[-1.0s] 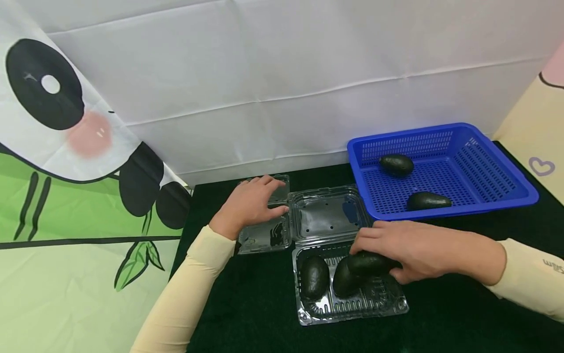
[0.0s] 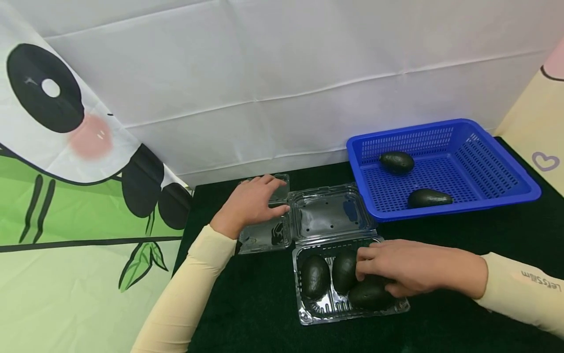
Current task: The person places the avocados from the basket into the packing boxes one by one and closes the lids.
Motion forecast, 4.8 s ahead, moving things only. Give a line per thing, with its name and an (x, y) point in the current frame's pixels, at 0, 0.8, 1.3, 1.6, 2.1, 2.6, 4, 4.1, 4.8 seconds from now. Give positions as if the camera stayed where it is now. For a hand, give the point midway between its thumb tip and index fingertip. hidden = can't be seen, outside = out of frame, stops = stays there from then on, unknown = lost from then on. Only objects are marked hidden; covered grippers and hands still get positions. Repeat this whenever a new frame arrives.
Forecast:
left hand: (280, 196) (293, 190) (315, 185) (331, 181) (367, 175) (396, 176) (436, 194) (435, 194) (428, 198)
right hand: (365, 288) (368, 262) (364, 249) (365, 248) (366, 257) (368, 268) (381, 277) (382, 277) (387, 277)

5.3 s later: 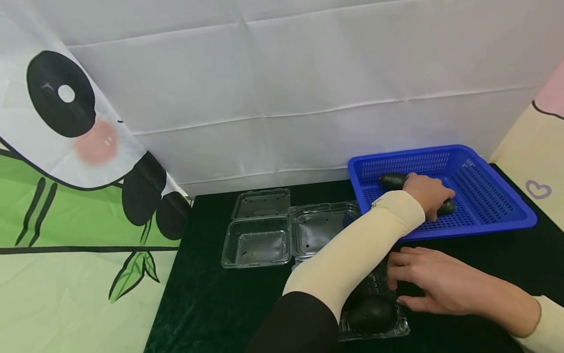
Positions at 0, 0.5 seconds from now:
dark green avocado: (442, 207) (405, 172)
left hand: (433, 206) (402, 175)

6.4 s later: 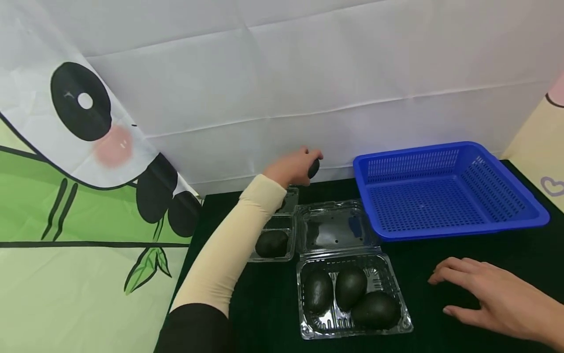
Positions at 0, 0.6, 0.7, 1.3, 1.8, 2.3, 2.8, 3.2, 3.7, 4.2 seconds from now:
dark green avocado: (312, 168) (260, 214) (258, 219) (257, 230) (259, 232) hidden hidden hidden (235, 246) (235, 246)
large clear plastic clamshell box: (345, 269) (345, 269) (345, 269) (345, 269) (345, 269) (345, 269) (345, 269) (345, 269) (338, 279) (340, 282)
left hand: (310, 171) (257, 214) (254, 219) (252, 228) (262, 225) (282, 220) (300, 211) (297, 210) (286, 210) (278, 202)
right hand: (425, 299) (425, 301) (424, 301) (419, 299) (418, 277) (391, 258) (360, 261) (362, 255) (363, 254) (365, 238)

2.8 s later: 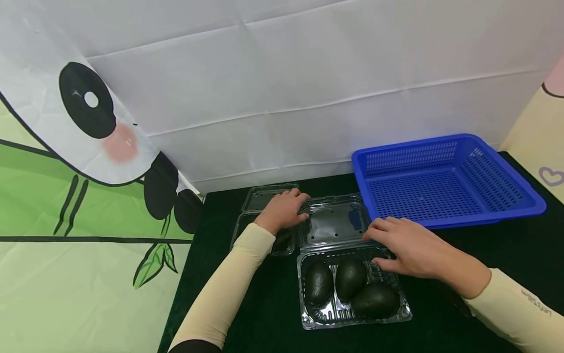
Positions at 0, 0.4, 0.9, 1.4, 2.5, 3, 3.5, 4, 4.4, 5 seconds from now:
large clear plastic clamshell box: (345, 261) (345, 261) (336, 262) (336, 258) (343, 287) (343, 287) (340, 276) stops
left hand: (301, 206) (298, 205) (287, 205) (278, 197) (312, 310) (308, 340) (300, 321) (297, 310) (287, 297) (293, 308)
right hand: (359, 252) (361, 247) (362, 245) (364, 230) (376, 295) (382, 311) (382, 307) (382, 299) (384, 291) (381, 301)

